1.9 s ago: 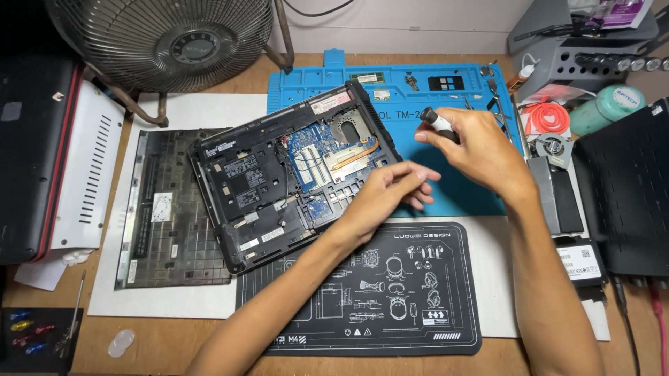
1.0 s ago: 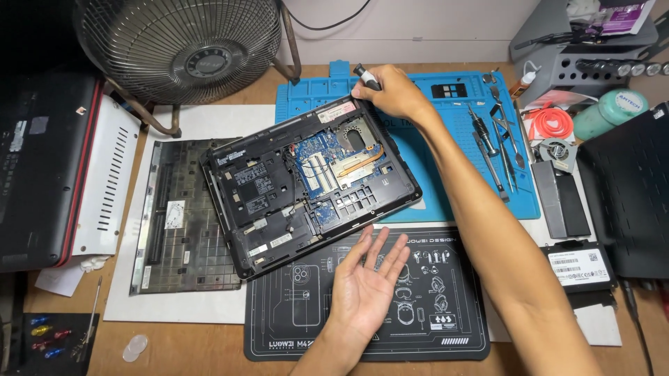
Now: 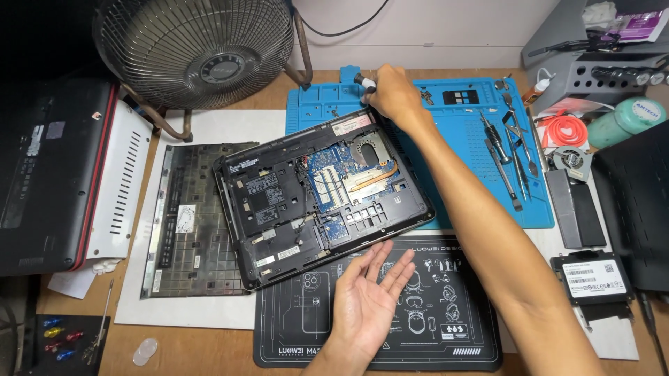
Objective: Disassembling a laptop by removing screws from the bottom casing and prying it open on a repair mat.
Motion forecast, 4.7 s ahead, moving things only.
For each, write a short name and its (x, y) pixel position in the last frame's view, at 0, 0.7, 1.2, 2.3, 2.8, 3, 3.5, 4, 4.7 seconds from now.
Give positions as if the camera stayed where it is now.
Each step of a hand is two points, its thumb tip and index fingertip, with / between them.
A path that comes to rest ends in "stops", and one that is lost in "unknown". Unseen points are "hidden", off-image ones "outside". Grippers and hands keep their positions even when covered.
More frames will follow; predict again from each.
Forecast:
black laptop with exposed motherboard: (323, 196) (330, 200) (307, 206) (452, 186) (470, 171) (473, 166) (473, 163) (476, 167) (467, 164)
black and silver precision screwdriver: (370, 86) (382, 101) (395, 128) (526, 276) (492, 263) (484, 258) (482, 248) (483, 247) (471, 226)
left hand: (370, 254)/(380, 247) (373, 252)/(375, 250) (324, 259)/(301, 242) (386, 169)/(387, 158) (407, 130)/(412, 112) (413, 124)/(427, 116) (418, 119)/(432, 104) (419, 127)/(434, 104) (392, 199)/(401, 191)
right hand: (363, 100)/(373, 95) (364, 117)/(375, 121) (379, 149)/(390, 150) (486, 260)/(477, 239) (464, 252)/(459, 231) (456, 248)/(449, 232) (453, 237)/(450, 263) (458, 238)/(463, 260) (462, 244)/(454, 234)

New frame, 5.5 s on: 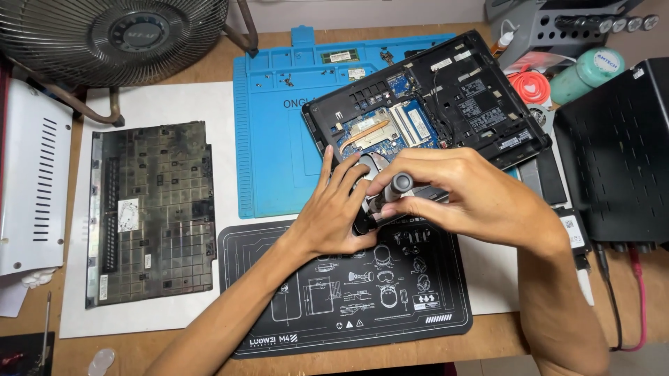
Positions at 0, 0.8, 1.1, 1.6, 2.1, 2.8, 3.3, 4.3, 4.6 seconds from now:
black and silver precision screwdriver: (396, 189) (385, 200) (388, 209) (389, 201) (379, 203) (381, 195) stops
left hand: (379, 234)/(371, 188) (370, 222)/(385, 212) (372, 221)/(381, 223) (378, 234)/(386, 210) (376, 231)/(384, 211) (376, 218)/(370, 207) (375, 217)/(387, 189) (379, 217)/(380, 198) (371, 213)/(382, 207)
right hand: (386, 209)/(368, 193) (383, 218)/(376, 196) (383, 224)/(398, 204) (379, 224)/(368, 211) (376, 221)/(363, 213) (381, 223)/(364, 202) (373, 229)/(359, 205) (372, 221)/(359, 202) (383, 211)/(360, 194)

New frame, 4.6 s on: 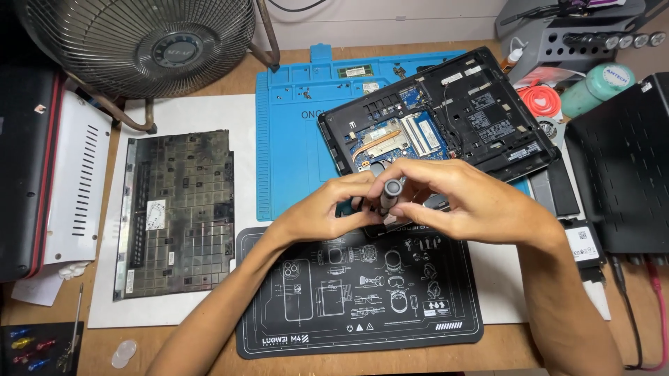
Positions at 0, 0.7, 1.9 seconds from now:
black and silver precision screwdriver: (389, 195) (395, 200) (411, 176)
left hand: (381, 217)/(392, 212) (393, 224)/(373, 211) (378, 217)/(362, 213)
right hand: (393, 212)/(371, 197) (387, 219)/(373, 213) (404, 196)/(391, 181)

